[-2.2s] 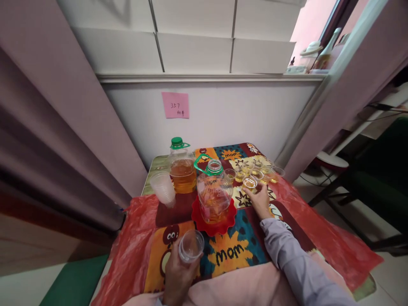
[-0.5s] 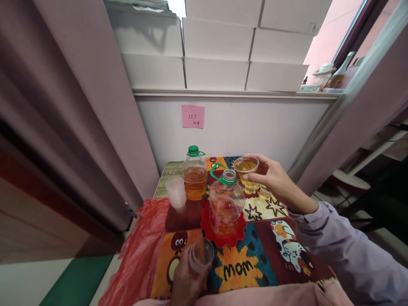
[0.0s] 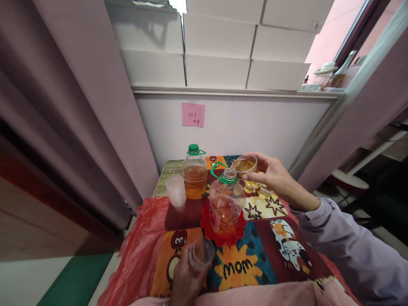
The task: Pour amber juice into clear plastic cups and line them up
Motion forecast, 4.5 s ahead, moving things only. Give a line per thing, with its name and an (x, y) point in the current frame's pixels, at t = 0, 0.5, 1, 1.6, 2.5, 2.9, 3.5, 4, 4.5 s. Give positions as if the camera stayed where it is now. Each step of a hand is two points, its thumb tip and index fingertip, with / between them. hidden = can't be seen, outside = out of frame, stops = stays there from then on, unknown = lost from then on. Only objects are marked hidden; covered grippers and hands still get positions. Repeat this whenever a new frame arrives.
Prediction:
clear plastic cup: (246, 170) (248, 169) (247, 168) (247, 167) (245, 164) (244, 164) (242, 163) (241, 162) (237, 162)
right hand: (240, 177)/(241, 160) (240, 176)/(240, 160) (241, 177)/(239, 158) (241, 176)/(237, 156) (242, 173)/(235, 152) (242, 171)/(234, 152) (243, 170)/(229, 152) (244, 169)/(226, 152) (243, 167)/(221, 154)

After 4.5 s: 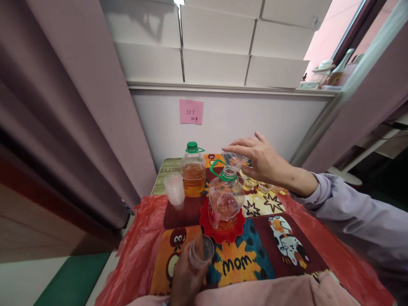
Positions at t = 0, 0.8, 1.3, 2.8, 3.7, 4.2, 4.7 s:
clear plastic cup: (237, 159) (253, 207) (206, 251) hidden hidden hidden hidden
clear plastic cup: (265, 188) (265, 188) (265, 188) (265, 185) (265, 184) (253, 162) (244, 162)
left hand: (206, 257)/(198, 242) (207, 259)/(197, 243) (210, 262)/(200, 246) (203, 251)/(190, 240) (204, 251)/(190, 240) (205, 252)/(194, 246) (205, 253)/(195, 242)
right hand: (244, 165)/(221, 152) (244, 214)/(268, 175) (200, 279)/(210, 233) (261, 185)/(268, 180) (258, 184)/(264, 181) (246, 170)/(246, 155) (241, 169)/(238, 152)

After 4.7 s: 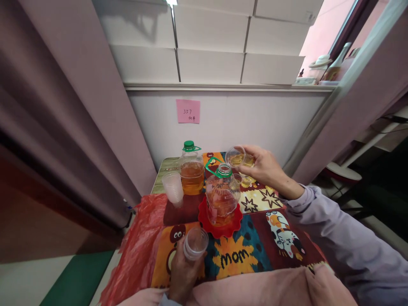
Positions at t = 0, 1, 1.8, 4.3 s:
right hand: (236, 166)/(233, 150) (241, 163)/(229, 146) (238, 161)/(224, 146) (279, 178)/(289, 176)

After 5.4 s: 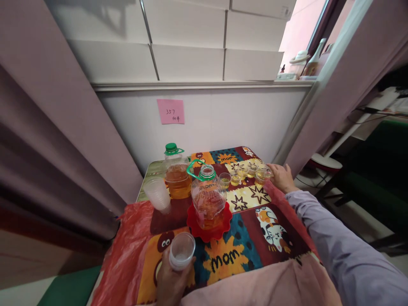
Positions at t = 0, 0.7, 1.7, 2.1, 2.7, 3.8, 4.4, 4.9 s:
stack of clear plastic cups: hidden (183, 253) (188, 260) (183, 250) stops
clear plastic cup: (270, 173) (269, 170) (190, 257) hidden hidden hidden hidden hidden
clear plastic cup: (261, 176) (261, 176) (261, 176) (261, 176) (264, 179) (223, 163) stops
right hand: (273, 175)/(266, 166) (270, 173)/(272, 161) (184, 293)/(194, 240) (263, 182)/(275, 176) (256, 177)/(264, 175) (219, 173)/(215, 157) (217, 174)/(213, 159) (217, 171)/(212, 155)

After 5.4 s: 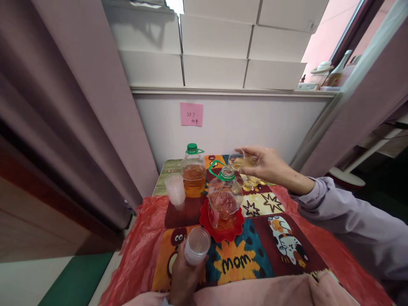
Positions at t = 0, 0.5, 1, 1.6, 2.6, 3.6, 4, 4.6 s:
stack of clear plastic cups: (197, 246) (197, 246) (197, 246) (197, 247) (201, 255) (196, 245) stops
clear plastic cup: (242, 160) (241, 160) (239, 159) (232, 160) (208, 250) hidden hidden hidden
clear plastic cup: (248, 183) (248, 183) (248, 183) (248, 183) (248, 183) (248, 183) (251, 182) (252, 175)
left hand: (203, 252)/(195, 246) (203, 252)/(194, 243) (202, 253)/(194, 246) (204, 253)/(194, 245) (209, 258)/(199, 242) (203, 250)/(190, 238) stops
right hand: (238, 170)/(233, 153) (239, 169)/(230, 151) (240, 167)/(228, 150) (238, 163)/(218, 155) (202, 280)/(212, 229) (246, 186)/(250, 174) (249, 186)/(252, 178) (249, 179)/(253, 170)

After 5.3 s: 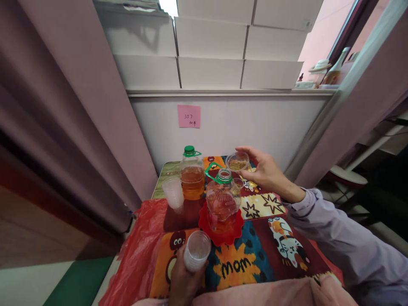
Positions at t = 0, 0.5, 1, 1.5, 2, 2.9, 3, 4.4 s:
clear plastic cup: (238, 164) (237, 164) (236, 164) (233, 164) (230, 166) (232, 210) (216, 236) hidden
right hand: (242, 171)/(234, 151) (242, 169)/(228, 150) (240, 168)/(226, 149) (240, 168)/(223, 150) (239, 167)/(218, 154) (233, 215)/(244, 176) (220, 244)/(228, 204) (231, 186)/(238, 182)

